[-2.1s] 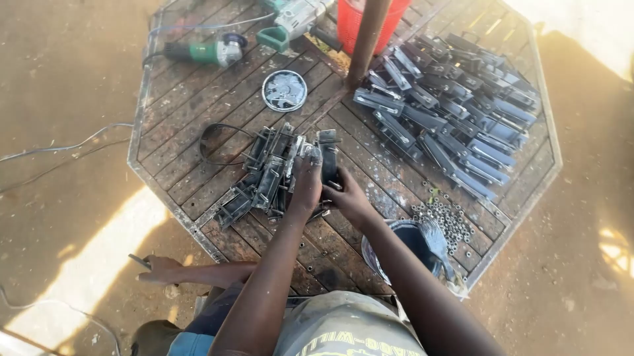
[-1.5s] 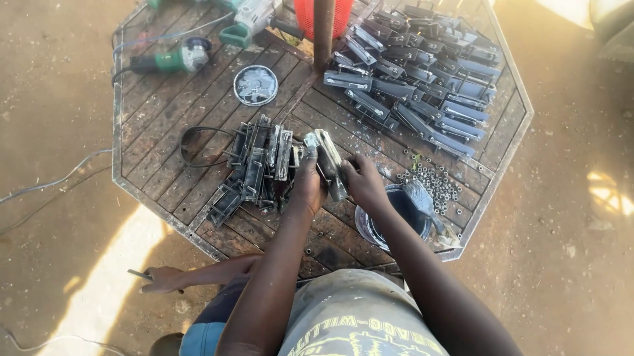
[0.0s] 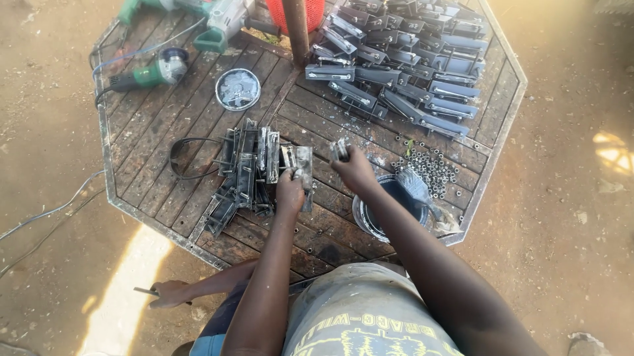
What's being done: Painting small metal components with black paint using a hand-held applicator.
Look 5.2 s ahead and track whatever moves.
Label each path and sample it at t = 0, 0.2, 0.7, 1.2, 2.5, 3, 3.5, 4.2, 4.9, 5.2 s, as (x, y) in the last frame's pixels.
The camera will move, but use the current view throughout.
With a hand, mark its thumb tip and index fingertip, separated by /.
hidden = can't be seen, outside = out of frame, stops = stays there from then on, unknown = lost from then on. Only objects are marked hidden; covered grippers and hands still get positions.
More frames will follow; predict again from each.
metal angle bracket with holes: (304, 178) (312, 175) (340, 161) (328, 171) (338, 177) (342, 172) (343, 169) (340, 168) (357, 180) (363, 183)
paintbrush with rag-wrapped handle: (424, 198) (424, 198) (424, 198) (414, 189) (434, 200) (422, 201) (407, 193) (397, 194) (424, 204) (428, 204)
square metal U-bolt: (341, 149) (354, 132) (368, 138) (383, 144) stops
left hand: (299, 173)/(300, 169) (305, 169)/(306, 166) (332, 170)/(333, 173) (329, 183)/(327, 183) (330, 198)/(331, 192) (333, 191)/(336, 186) (334, 189)/(336, 184) (330, 186)/(331, 182) (342, 200)/(343, 195) (345, 197)/(349, 194)
right hand: (330, 171)/(337, 162) (333, 155)/(350, 134) (350, 136)/(359, 133) (397, 159)/(404, 153) (433, 198)/(440, 197) (419, 204)/(426, 205) (399, 198)/(413, 203) (387, 198)/(393, 191) (428, 205)/(430, 201) (441, 201)/(439, 197)

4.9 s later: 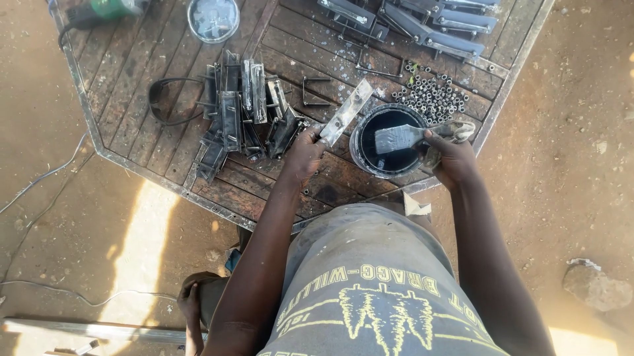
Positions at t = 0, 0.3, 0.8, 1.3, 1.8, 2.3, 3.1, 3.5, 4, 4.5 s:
metal angle bracket with holes: (346, 113) (352, 115) (375, 116) (374, 129) (373, 133) (379, 127) (385, 122) (391, 129) (392, 127) (400, 127)
paintbrush with rag-wrapped handle: (421, 135) (427, 135) (446, 127) (443, 115) (464, 115) (435, 130) (413, 146) (435, 135) (456, 137) (456, 130)
left hand: (330, 136)/(332, 131) (333, 133)/(337, 129) (349, 130)/(355, 129) (353, 135)/(361, 134) (346, 146)/(352, 145) (355, 138)/(362, 135) (362, 134)/(371, 134) (361, 142)/(370, 143) (363, 141)/(364, 148) (366, 144)/(364, 151)
right hand: (424, 135)/(428, 131) (439, 129)/(438, 126) (452, 121)/(454, 116) (446, 116)/(461, 101) (457, 118)/(464, 110) (425, 131)/(433, 125) (402, 149)/(405, 140) (421, 137)/(434, 126) (457, 137)/(467, 120) (452, 134)/(463, 126)

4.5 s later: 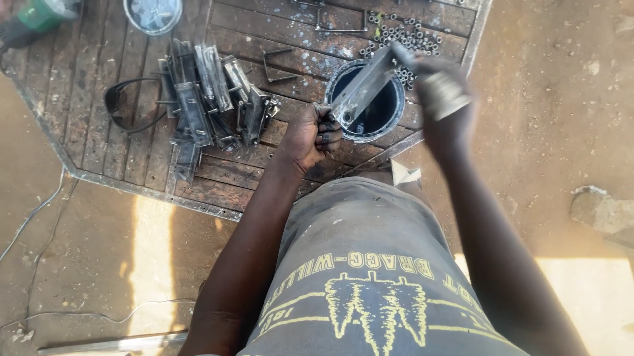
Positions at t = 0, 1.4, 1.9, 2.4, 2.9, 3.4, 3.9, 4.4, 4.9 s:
metal angle bracket with holes: (364, 84) (371, 81) (364, 80) (374, 93) (375, 81) (380, 94) (377, 88) (389, 92) (378, 89)
paintbrush with rag-wrapped handle: (421, 74) (388, 140) (386, 149) (454, 85) (418, 118) (470, 84) (460, 72) (441, 82) (489, 83)
left hand: (333, 111)/(331, 118) (343, 108)/(340, 116) (336, 106)/(336, 114) (339, 115)/(336, 128) (337, 114)/(337, 125) (340, 114)/(332, 124) (349, 112)/(358, 116) (358, 117)/(358, 125) (348, 113)/(350, 118)
right hand: (418, 79)/(427, 68) (379, 140)/(376, 137) (376, 156)/(376, 148) (448, 91)/(455, 81) (414, 127)/(418, 121) (475, 88)/(469, 73) (450, 76)/(445, 76) (433, 85)/(432, 76) (485, 65)/(478, 72)

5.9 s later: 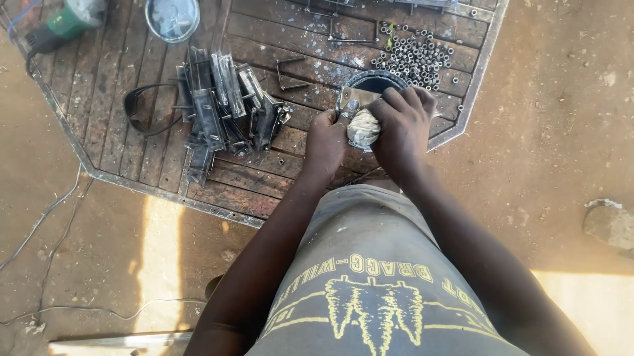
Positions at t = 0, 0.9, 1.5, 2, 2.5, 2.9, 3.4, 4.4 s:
metal angle bracket with holes: (361, 99) (316, 78) (315, 83) (331, 87) (357, 95) (357, 96) (356, 99) (341, 78)
paintbrush with rag-wrapped handle: (362, 123) (372, 100) (387, 88) (390, 108) (411, 91) (435, 82) (458, 85) (428, 92)
left hand: (355, 108)/(358, 126) (298, 103)/(306, 106) (296, 103)/(304, 108) (310, 107)/(318, 113) (334, 108)/(342, 107) (331, 113)/(340, 108) (323, 120)/(329, 113) (317, 98)/(321, 101)
right hand: (374, 110)/(373, 119) (374, 103)/(379, 105) (384, 81)/(391, 92) (381, 106)/(387, 112) (423, 84)/(425, 87) (446, 74)/(452, 77) (466, 78)/(473, 80) (429, 90)/(427, 78)

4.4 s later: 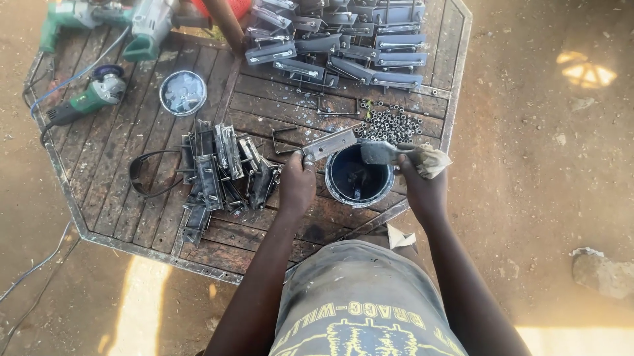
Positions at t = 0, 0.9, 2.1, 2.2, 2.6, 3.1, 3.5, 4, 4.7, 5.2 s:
metal angle bracket with holes: (329, 145) (356, 176) (354, 150) (357, 150) (344, 154) (343, 165) (344, 173) (346, 161) (344, 158) (349, 155)
paintbrush with rag-wrapped handle: (401, 156) (368, 148) (353, 168) (355, 166) (416, 141) (404, 148) (389, 155) (406, 151) (428, 141) (443, 136)
left hand: (309, 162)/(313, 164) (328, 176)/(333, 186) (324, 169)/(331, 174) (328, 165)/(335, 174) (317, 169)/(321, 174) (319, 176)/(322, 183) (317, 181)/(322, 185) (318, 171)/(320, 164) (315, 173)/(317, 176) (319, 170)/(320, 177)
right hand: (401, 155)/(399, 145) (364, 154)/(358, 145) (346, 170)/(348, 164) (351, 170)/(353, 166) (412, 146)/(412, 147) (400, 156)/(405, 147) (392, 152)/(393, 149) (402, 145)/(412, 139) (428, 144)/(430, 137) (451, 136)/(455, 134)

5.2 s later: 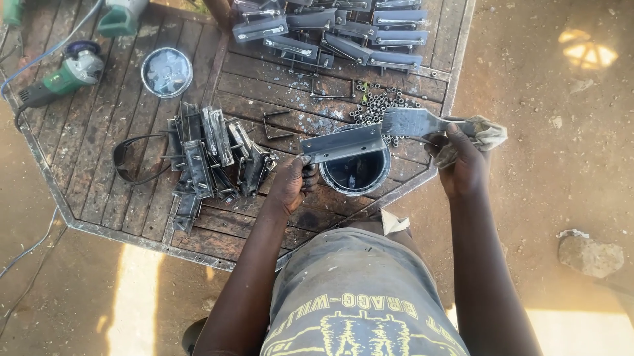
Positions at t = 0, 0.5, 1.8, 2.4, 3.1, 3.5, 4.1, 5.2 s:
metal angle bracket with holes: (343, 144) (344, 143) (338, 132) (345, 140) (334, 144) (299, 114) (314, 113) (298, 110)
paintbrush with rag-wrapped handle: (441, 126) (364, 134) (387, 125) (448, 119) (444, 138) (412, 135) (382, 81) (398, 129)
left hand: (312, 160)/(313, 167) (321, 149)/(331, 151) (320, 147)/(331, 148) (309, 155)/(311, 151) (302, 149)/(309, 158) (309, 156)/(303, 158) (318, 159)/(315, 165) (303, 154)/(298, 161)
right hand: (450, 127)/(454, 124) (359, 137)/(359, 125) (391, 120)/(401, 111) (453, 117)/(465, 111) (445, 133)/(457, 128) (410, 131)/(417, 124) (383, 72)/(384, 77) (410, 127)/(406, 128)

